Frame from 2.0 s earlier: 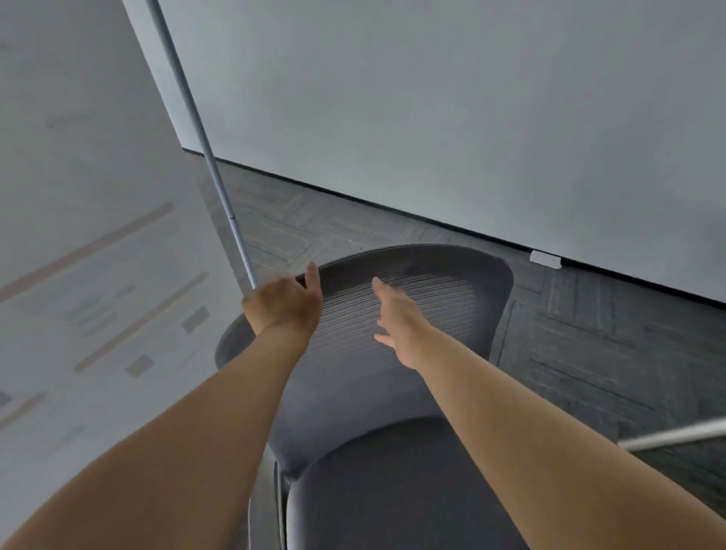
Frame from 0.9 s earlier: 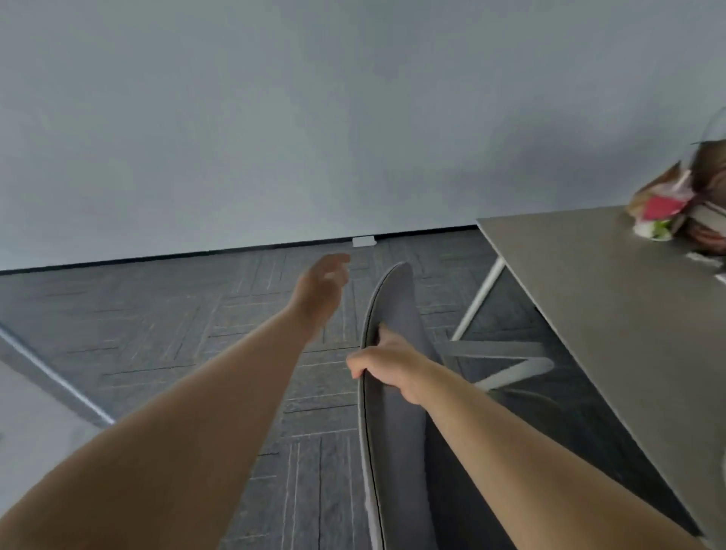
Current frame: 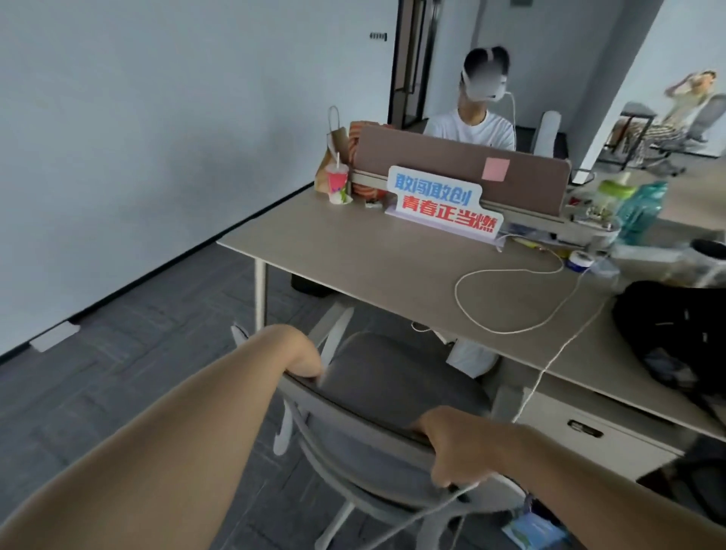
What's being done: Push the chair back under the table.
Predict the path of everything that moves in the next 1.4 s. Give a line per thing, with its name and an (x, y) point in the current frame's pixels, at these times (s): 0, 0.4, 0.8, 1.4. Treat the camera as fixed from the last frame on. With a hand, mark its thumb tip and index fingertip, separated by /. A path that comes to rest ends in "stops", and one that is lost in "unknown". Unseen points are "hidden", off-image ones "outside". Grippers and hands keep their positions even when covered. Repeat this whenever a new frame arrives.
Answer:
gray mesh office chair: (380, 431) (359, 452) (325, 435) (318, 388)
left hand: (314, 381)/(299, 384) (328, 420)/(313, 427) (286, 371)/(274, 396) (273, 311)/(250, 334)
right hand: (441, 472)/(407, 464) (485, 446)/(422, 446) (471, 384)/(455, 396) (432, 364)/(421, 365)

